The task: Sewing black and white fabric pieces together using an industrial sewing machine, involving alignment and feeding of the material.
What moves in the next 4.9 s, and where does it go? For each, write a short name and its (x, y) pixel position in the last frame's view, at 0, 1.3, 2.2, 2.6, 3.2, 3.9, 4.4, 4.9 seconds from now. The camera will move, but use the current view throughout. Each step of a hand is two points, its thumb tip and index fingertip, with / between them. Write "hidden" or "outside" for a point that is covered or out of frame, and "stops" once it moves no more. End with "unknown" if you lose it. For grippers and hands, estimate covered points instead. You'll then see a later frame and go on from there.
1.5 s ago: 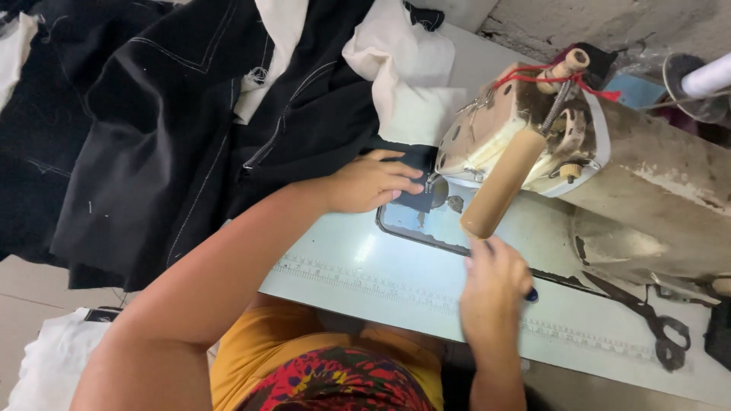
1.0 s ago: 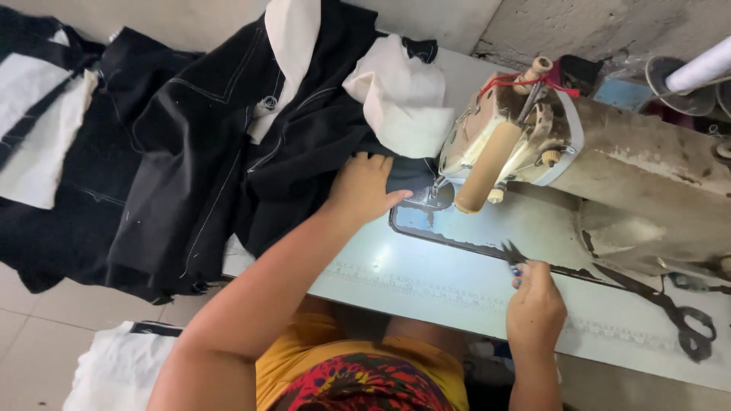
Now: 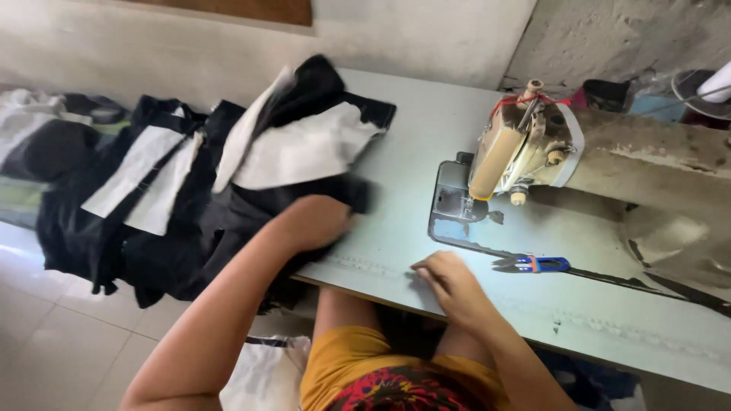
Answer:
black garment with white pocket linings: (291, 171) (384, 267) (393, 252) (379, 251) (400, 232) (403, 266) (412, 269) (402, 279)
blue-handled thread snips: (532, 264) (521, 259) (644, 275) stops
left hand: (342, 211)/(339, 213) (367, 127)/(358, 112) (390, 150)/(388, 130) (369, 147)/(366, 140) (387, 85)/(390, 74) (425, 155)/(418, 142) (350, 141)/(352, 130) (313, 168)/(306, 159)
right hand: (418, 270)/(414, 262) (524, 275)/(524, 259) (529, 291)/(518, 279) (437, 254)/(442, 243) (423, 304)/(440, 314) (465, 262)/(469, 263) (472, 275)/(482, 277) (482, 286)/(485, 297)

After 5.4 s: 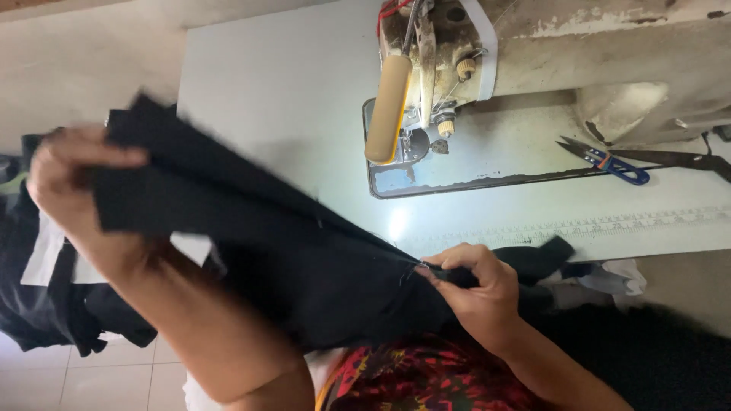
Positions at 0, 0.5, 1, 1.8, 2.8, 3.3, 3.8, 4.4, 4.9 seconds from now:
black garment with white pocket linings: (320, 268) (357, 272) (356, 275) (353, 276) (351, 285) (341, 271) (335, 240) (318, 238) (336, 227)
left hand: (158, 158)/(135, 151) (354, 139)/(349, 131) (366, 142)/(354, 130) (377, 140)/(376, 126) (408, 184)/(411, 161) (405, 245)/(412, 206) (394, 198)/(407, 170) (200, 244)/(204, 225) (221, 305)/(220, 292)
right hand: (420, 274)/(443, 270) (424, 298)/(445, 296) (423, 302)/(442, 302) (420, 300)/(441, 300) (434, 332)/(434, 327) (436, 308)/(421, 291) (424, 258)/(410, 246) (423, 225)/(433, 211) (422, 217)/(428, 203)

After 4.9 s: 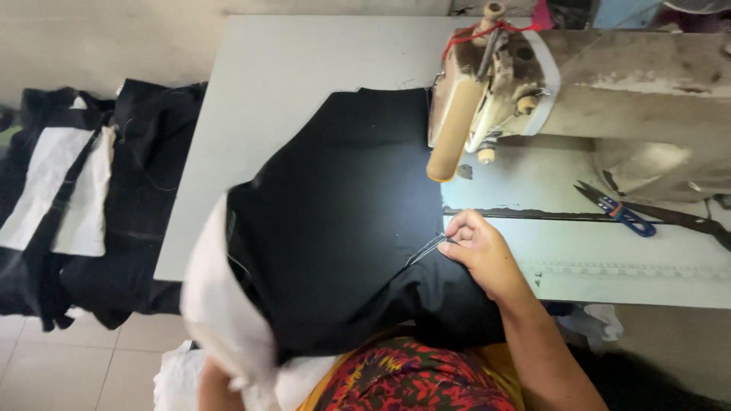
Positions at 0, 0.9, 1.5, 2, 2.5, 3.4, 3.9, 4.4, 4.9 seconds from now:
black garment with white pocket linings: (348, 240) (332, 217) (337, 202) (335, 194) (331, 195) (334, 190) (328, 169) (327, 158) (332, 156)
left hand: (213, 302)/(214, 289) (194, 186)/(195, 196) (258, 247)/(233, 246) (223, 155)/(213, 158) (341, 178)/(342, 180) (453, 231)/(447, 189) (419, 208)/(426, 193) (356, 191)/(365, 170) (399, 234)/(394, 217)
right hand: (441, 244)/(449, 231) (456, 247)/(440, 227) (457, 222)/(469, 224) (447, 228)/(466, 247) (456, 220)/(473, 248) (520, 275)/(488, 269) (459, 268)/(433, 250) (421, 249)/(424, 247) (439, 229)/(454, 202)

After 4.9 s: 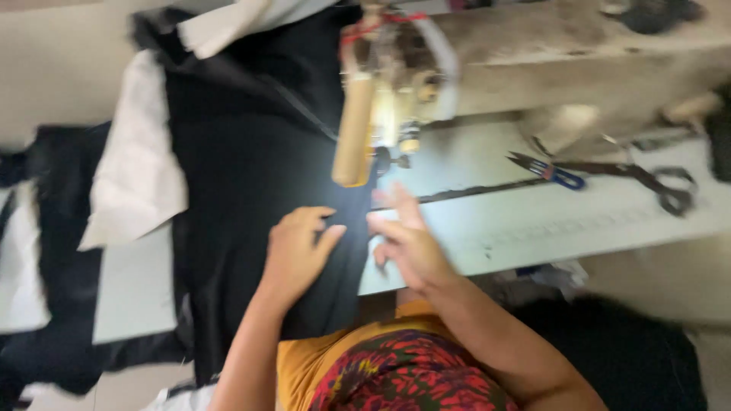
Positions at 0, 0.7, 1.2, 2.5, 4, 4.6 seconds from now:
black garment with white pocket linings: (257, 166) (258, 183) (259, 182) (252, 164) (249, 134) (249, 123)
left hand: (342, 231)/(336, 215) (380, 298)/(375, 301) (372, 345)/(383, 262) (365, 272)/(375, 240) (345, 237)/(370, 216) (347, 210)/(360, 196)
right hand: (377, 218)/(391, 188) (420, 294)/(399, 293) (404, 298)/(385, 292) (383, 277)/(368, 274) (389, 252)/(361, 235) (367, 229)/(358, 210)

